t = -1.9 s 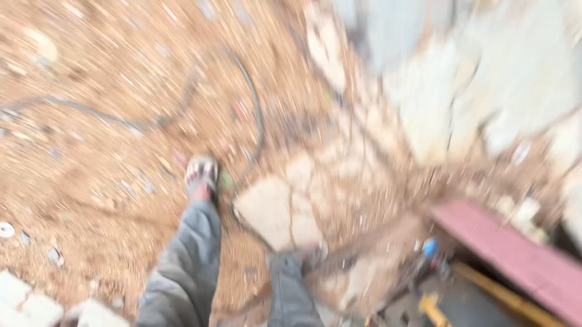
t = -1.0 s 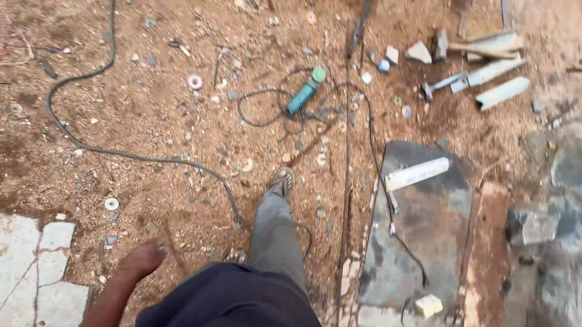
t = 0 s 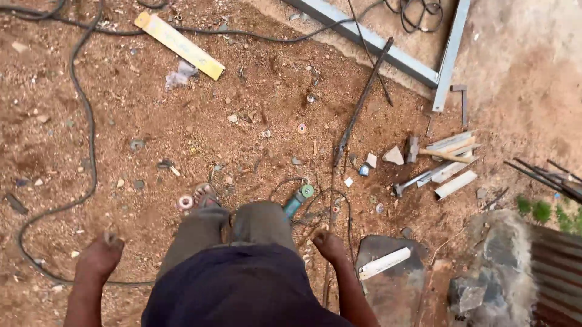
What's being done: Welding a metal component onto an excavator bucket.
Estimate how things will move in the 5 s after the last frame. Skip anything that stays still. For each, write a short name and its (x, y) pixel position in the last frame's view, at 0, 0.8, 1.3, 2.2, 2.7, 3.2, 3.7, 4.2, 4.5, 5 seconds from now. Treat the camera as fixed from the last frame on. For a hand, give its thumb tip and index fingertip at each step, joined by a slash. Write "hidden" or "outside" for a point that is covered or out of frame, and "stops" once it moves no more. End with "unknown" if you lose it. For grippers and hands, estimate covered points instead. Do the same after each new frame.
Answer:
yellow electrode box: (180, 45) (180, 45) (208, 73) (166, 23) (161, 32) (153, 42) (168, 41) (170, 54) (193, 3) (193, 3)
welding electrode rod: hidden hidden hidden hidden hidden hidden hidden (262, 77) (289, 57) outside
welding electrode rod: hidden hidden hidden hidden hidden (247, 79) (249, 43) (295, 52) (331, 42) outside
clear plastic wrapper: (181, 74) (181, 74) (181, 74) (177, 13) (162, 27) (144, 33) (162, 34) (161, 55) (160, 68) (160, 68)
left hand: (120, 242)/(109, 238) (193, 54)/(181, 58) (195, 70)/(184, 78) (155, 14)/(163, 16) (132, 29)/(138, 30) (115, 39)/(125, 41) (136, 38)/(139, 41) (141, 79)/(142, 84) (201, 64)/(199, 74) outside
right hand: (312, 238)/(315, 236) (259, 74)/(262, 73) (213, 91)/(217, 81) (218, 72)/(208, 79) (221, 60)/(221, 61) (264, 78)/(262, 79) (237, 56)/(237, 59) (297, 70)/(297, 73) (322, 66)/(319, 70) (319, 24)/(316, 28)

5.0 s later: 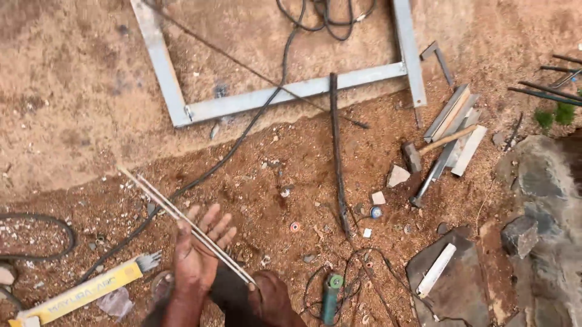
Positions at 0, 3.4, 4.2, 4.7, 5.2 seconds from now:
welding electrode rod: (186, 227) (141, 213) (264, 193) (112, 205) outside
welding electrode rod: (195, 230) (144, 211) (266, 192) (116, 202) outside
black welding cable: (323, 18) outside outside outside outside
left hand: (181, 221)/(197, 206) (190, 194)/(202, 201) (284, 170)/(294, 171) (126, 185)/(145, 182) outside
right hand: (257, 278)/(255, 277) outside outside outside outside

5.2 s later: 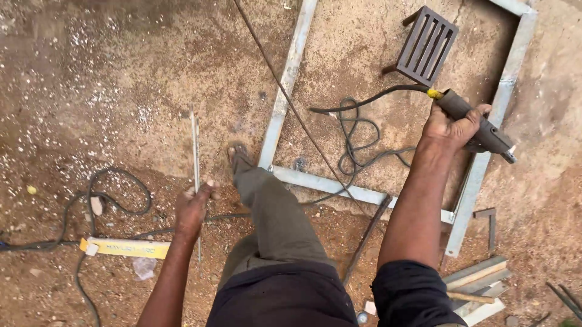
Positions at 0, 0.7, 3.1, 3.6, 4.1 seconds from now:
welding electrode rod: (197, 186) (187, 79) hidden hidden hidden
welding electrode rod: (195, 177) (186, 75) hidden hidden hidden
gray electrode holder: (476, 124) (322, 3) hidden hidden (4, 8)
black welding cable: (350, 136) (343, 85) (314, 148) (254, 169) (185, 202)
left hand: (209, 184)/(216, 188) (196, 77)/(198, 79) unknown
right hand: (483, 107)/(479, 104) (304, 3)/(313, 4) (316, 129)/(314, 138) (255, 151)/(257, 154) (192, 192)/(200, 195)

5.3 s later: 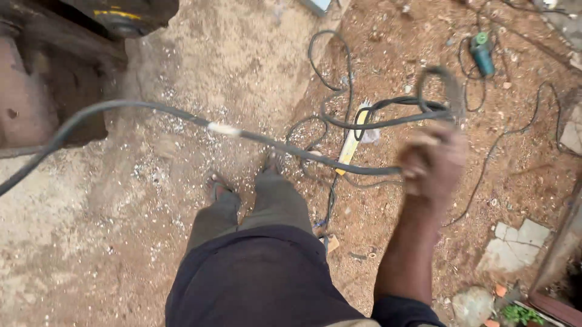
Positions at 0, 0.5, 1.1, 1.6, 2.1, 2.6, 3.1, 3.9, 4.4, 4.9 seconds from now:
welding electrode rod: hidden hidden hidden (170, 288) (128, 284) outside outside outside outside outside
welding electrode rod: hidden hidden hidden (147, 282) (124, 283) outside outside outside outside outside
gray electrode holder: hidden hidden outside (115, 274) (114, 280) (99, 254) (86, 281) (64, 245) outside outside
black welding cable: (409, 136) (378, 119) (252, 117) (198, 159) (198, 159) (198, 159) (198, 159) (198, 159) (198, 159) (122, 175)
right hand: (414, 120)/(412, 110) (461, 139)/(466, 131) (271, 193)/(278, 158) outside/(154, 221) (114, 323)/(125, 262) (117, 285)/(80, 247) (105, 290)/(57, 278) (73, 278)/(63, 243) outside outside

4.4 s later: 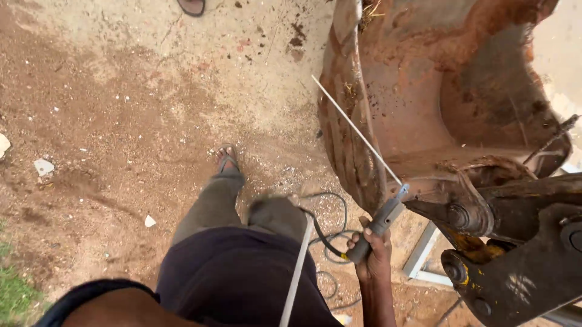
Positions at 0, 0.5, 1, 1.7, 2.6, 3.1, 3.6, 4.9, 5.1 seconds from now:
welding electrode rod: (357, 131) (327, 38) (304, 48) (256, 55) (252, 53) (280, 47) outside (262, 9) (269, 12)
welding electrode rod: (327, 176) outside outside (189, 69) (189, 93) (193, 82) (169, 36) outside outside
gray electrode holder: (377, 227) (350, 107) (308, 85) (260, 85) (255, 80) (265, 67) (224, 5) outside outside
black welding cable: (329, 232) (299, 176) (285, 154) (287, 127) (284, 110) (286, 92) (311, 46) outside outside
right hand: (366, 232)/(374, 216) (337, 113)/(357, 104) (291, 84)/(315, 84) (245, 78)/(272, 91) (241, 70)/(263, 88) (249, 61)/(278, 74) (222, 11)/(265, 24) (206, 4)/(206, 5) outside/(214, 9)

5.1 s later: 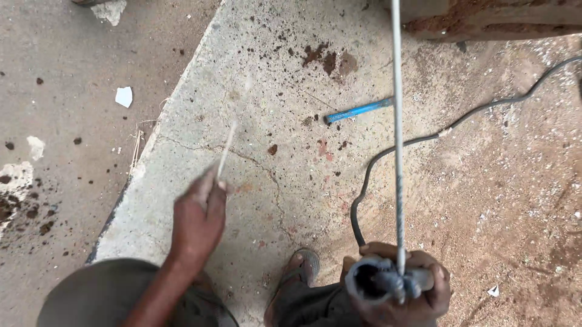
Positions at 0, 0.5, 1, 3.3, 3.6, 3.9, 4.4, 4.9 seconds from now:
welding electrode rod: (398, 136) (362, 137) (366, 49) (404, 61) (345, 61) (332, 103) (334, 71) (331, 54)
welding electrode rod: (221, 168) (200, 132) (217, 132) hidden hidden hidden outside outside
gray electrode holder: (384, 280) (350, 247) (349, 227) (409, 200) (367, 209) (352, 206) (348, 205) (346, 182)
black welding cable: (441, 134) outside stops
left hand: (221, 187)/(220, 166) (204, 127)/(203, 105) (219, 125)/(220, 102) unknown
right hand: (409, 272)/(406, 254) (336, 247)/(396, 266) (328, 225)/(388, 235) (373, 198)/(446, 203) (355, 203)/(422, 215) (335, 194)/(401, 217) (339, 197)/(396, 214) (336, 181)/(391, 186)

